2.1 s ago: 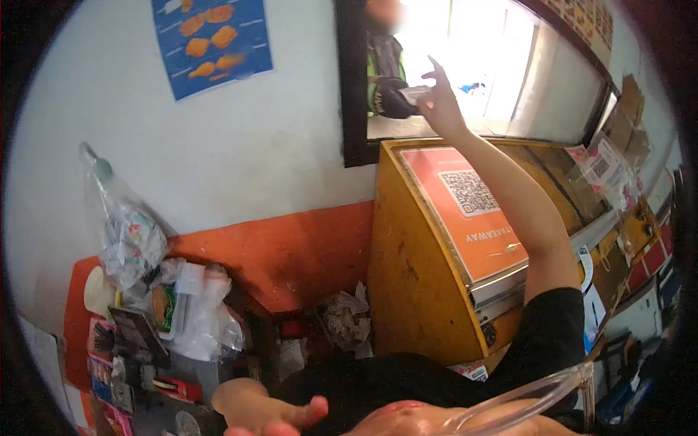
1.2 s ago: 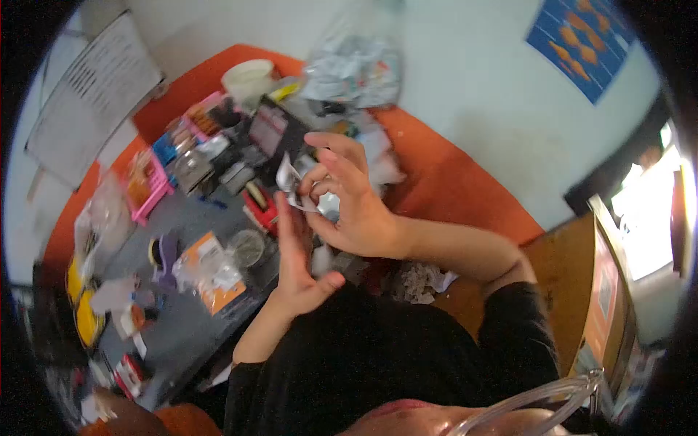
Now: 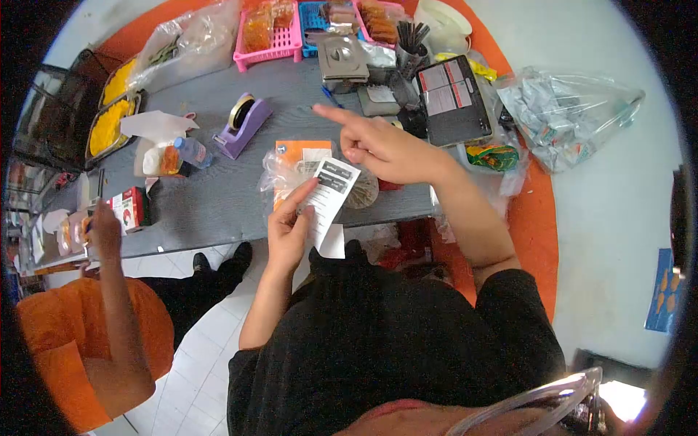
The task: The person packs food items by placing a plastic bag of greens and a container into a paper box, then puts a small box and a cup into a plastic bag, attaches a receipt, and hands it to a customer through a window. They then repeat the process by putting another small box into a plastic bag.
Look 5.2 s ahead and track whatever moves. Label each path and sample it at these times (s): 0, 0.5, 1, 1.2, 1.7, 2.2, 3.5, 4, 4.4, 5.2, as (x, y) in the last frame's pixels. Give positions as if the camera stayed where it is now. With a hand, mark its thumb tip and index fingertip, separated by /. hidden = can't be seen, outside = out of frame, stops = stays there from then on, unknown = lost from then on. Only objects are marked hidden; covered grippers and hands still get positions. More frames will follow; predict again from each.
white paper receipt: (330, 199) (328, 192) (323, 184) (322, 188) (321, 186) (319, 186) (585, 417) outside outside outside
bagged orange and blue food box: (298, 172) (298, 172) (298, 172) (298, 172) (298, 172) (301, 187) (599, 401) (576, 428) (572, 429) outside
plastic cup of yellow drink: (361, 190) (361, 190) (361, 190) (361, 190) (361, 190) (357, 187) (560, 432) outside outside outside
left hand: (311, 211)/(313, 183) (315, 219)/(315, 198) (316, 220)/(318, 215) (314, 225)/(315, 220) (313, 232)/(312, 226) (271, 204)/(266, 194) (611, 363)/(603, 367) (597, 410)/(585, 418) (583, 408)/(580, 406) (551, 423)/(560, 423)
right hand: (351, 157)/(320, 108) (331, 150)/(297, 123) (317, 144)/(295, 125) (322, 135)/(318, 120) (324, 236)/(324, 247) (321, 228)/(333, 209) (567, 415)/(577, 420) (570, 433)/outside (565, 422)/outside (562, 431)/outside

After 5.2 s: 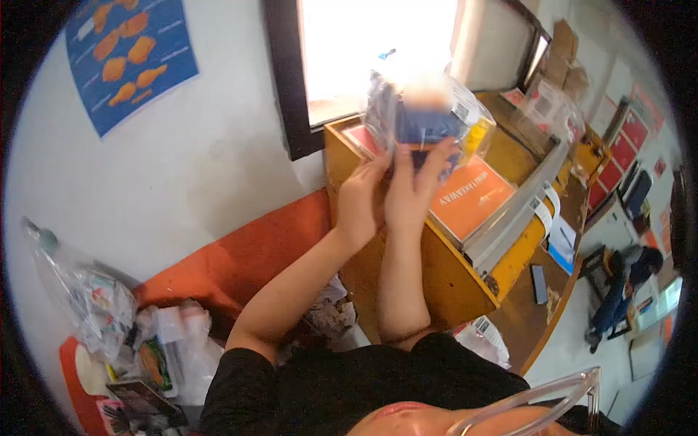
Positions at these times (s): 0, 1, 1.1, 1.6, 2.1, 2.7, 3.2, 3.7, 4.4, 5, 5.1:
white paper receipt: (462, 107) (384, 145) (385, 157) (366, 148) (353, 154) (400, 157) (385, 149) (407, 118) (399, 86) (396, 74) (396, 74)
bagged orange and blue food box: (417, 125) (380, 99) (382, 96) (373, 94) (377, 107) (414, 108) (391, 107) stops
plastic cup of yellow drink: (476, 133) (444, 135) (449, 136) (440, 131) (473, 121) (475, 120) (474, 119) (470, 121) (464, 124) stops
left hand: (393, 178)/(390, 154) (391, 147)/(357, 112) (404, 138)/(370, 95) (376, 113)/(346, 71) (369, 109)/(348, 73) (406, 176)/(425, 117) (358, 158)/(375, 138) (385, 121)/(386, 98) (388, 77)/(382, 70) (335, 137)/(328, 123) (304, 205)/(297, 195)
right hand: (400, 149)/(446, 137) (398, 214)/(401, 195) (396, 235)/(398, 219) (516, 276)/(525, 251) (479, 113)/(483, 98) (486, 112)/(484, 91) (470, 131)/(468, 102) (449, 110)/(445, 107) (447, 85)/(451, 91) (455, 90)/(457, 69) (458, 74)/(453, 46)

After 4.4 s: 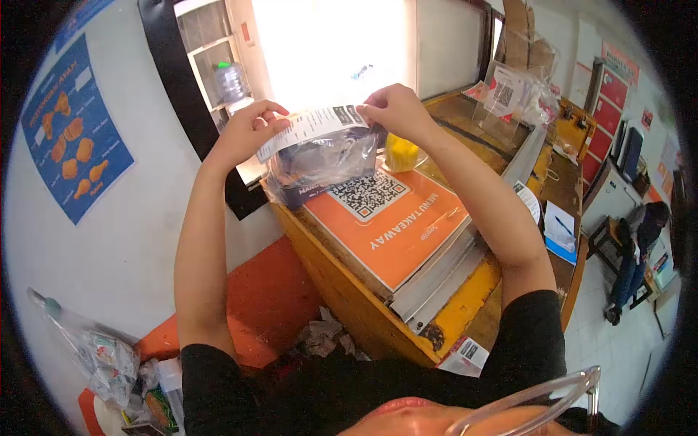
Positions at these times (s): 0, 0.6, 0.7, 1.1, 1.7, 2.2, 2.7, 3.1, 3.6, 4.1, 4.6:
clear plastic bag: hidden hidden hidden hidden (210, 413) (198, 417) outside outside outside outside outside
left hand: (288, 124)/(285, 116) (225, 215)/(214, 205) (212, 282)/(202, 276) (229, 407)/(218, 399) outside (238, 428)/(221, 425) outside unknown
right hand: (360, 110)/(370, 114) (373, 111)/(376, 85) (365, 95)/(354, 64) (207, 417)/(203, 413) (202, 411)/(198, 411) (172, 406)/(174, 403) outside outside outside outside outside

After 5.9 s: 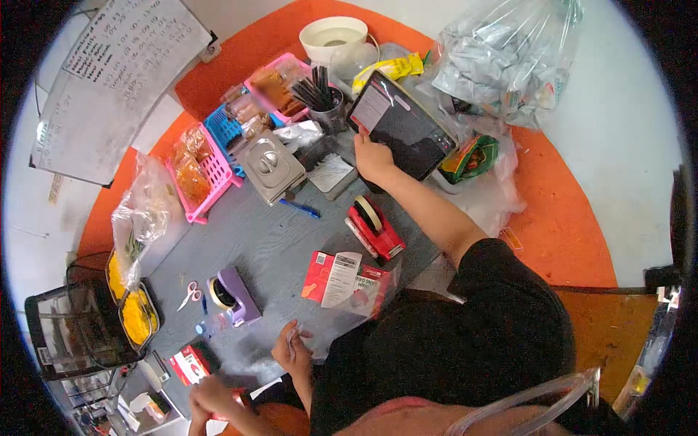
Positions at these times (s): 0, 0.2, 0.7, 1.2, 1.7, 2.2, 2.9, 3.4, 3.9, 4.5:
clear plastic bag: (338, 317) (339, 320) (338, 361) (354, 394) (354, 410) (325, 412) (330, 368) (358, 353) (343, 380) (321, 350)
left hand: (292, 330)/(293, 321) (291, 338)/(292, 327) (291, 378)/(292, 366) (310, 415)/(309, 402) (311, 431)/(308, 417) (270, 435)/(265, 423) (305, 395)/(285, 398) (359, 369)/(348, 366) (270, 429)/(277, 426) (284, 420)/(277, 413)
right hand: (362, 152)/(363, 140) (366, 170)/(369, 158) (381, 256)/(393, 224) (361, 245)/(356, 238) (260, 138)/(267, 118) (387, 364)/(372, 354) (354, 351)/(354, 351) (352, 355)/(358, 351) (413, 298)/(419, 286) (387, 317)/(378, 310)

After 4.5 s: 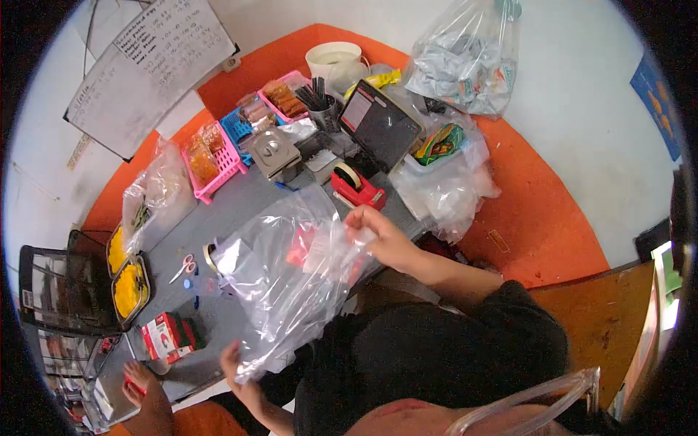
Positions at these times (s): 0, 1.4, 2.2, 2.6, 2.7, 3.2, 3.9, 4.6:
clear plastic bag: (292, 278) (317, 316) (305, 337) (325, 323) (327, 334) (303, 334) (321, 312) (313, 298)
small red food box with label: (322, 251) (322, 251) (322, 251) (322, 251) (322, 251) (319, 249) (308, 296) (313, 292)
left hand: (248, 368)/(243, 363) (144, 261)/(116, 253) (263, 369)/(256, 364) (288, 359)/(284, 348) (240, 310)/(238, 310) (282, 369)/(278, 357) (280, 316)/(275, 320) (296, 322)/(285, 319)
right hand: (353, 243)/(344, 232) (345, 280)/(333, 278) (332, 272)/(321, 272) (356, 277)/(347, 271) (366, 301)/(351, 293) (331, 270)/(313, 226) (312, 274)/(300, 246) (349, 288)/(341, 258)

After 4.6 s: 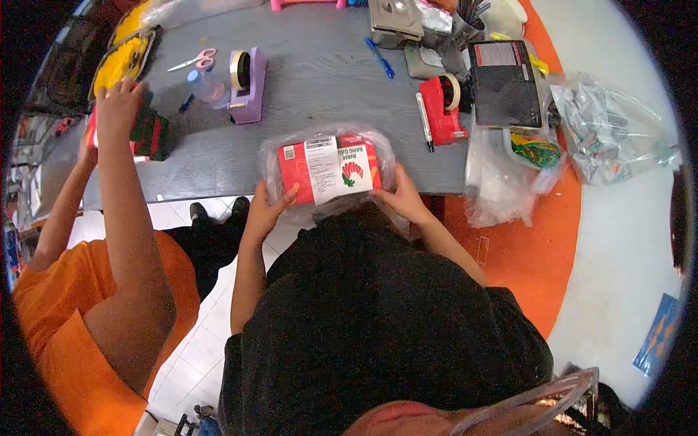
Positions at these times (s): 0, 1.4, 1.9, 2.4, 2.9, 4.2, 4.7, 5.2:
clear plastic bag: (327, 177) (331, 147) (326, 150) (335, 166) (490, 194) (574, 235) stops
small red food box with label: (329, 169) (330, 155) (330, 155) (327, 148) (332, 154) (332, 154) hidden hidden
small clear plastic packet: hidden (430, 5) (401, 27) hidden hidden hidden hidden hidden
left hand: (292, 191)/(278, 178) (308, 210)/(311, 210) (313, 210)/(321, 211) (301, 212)/(313, 214) (374, 226)/(355, 227) (544, 198)/(556, 189) (537, 188)/(548, 172) (533, 186)/(547, 171)
right hand: (371, 192)/(385, 158) outside (403, 49)/(401, 41) (339, 188)/(351, 188) (551, 160)/(550, 156) (554, 170)/(555, 165) (540, 166)/(539, 157) (541, 166)/(539, 157)

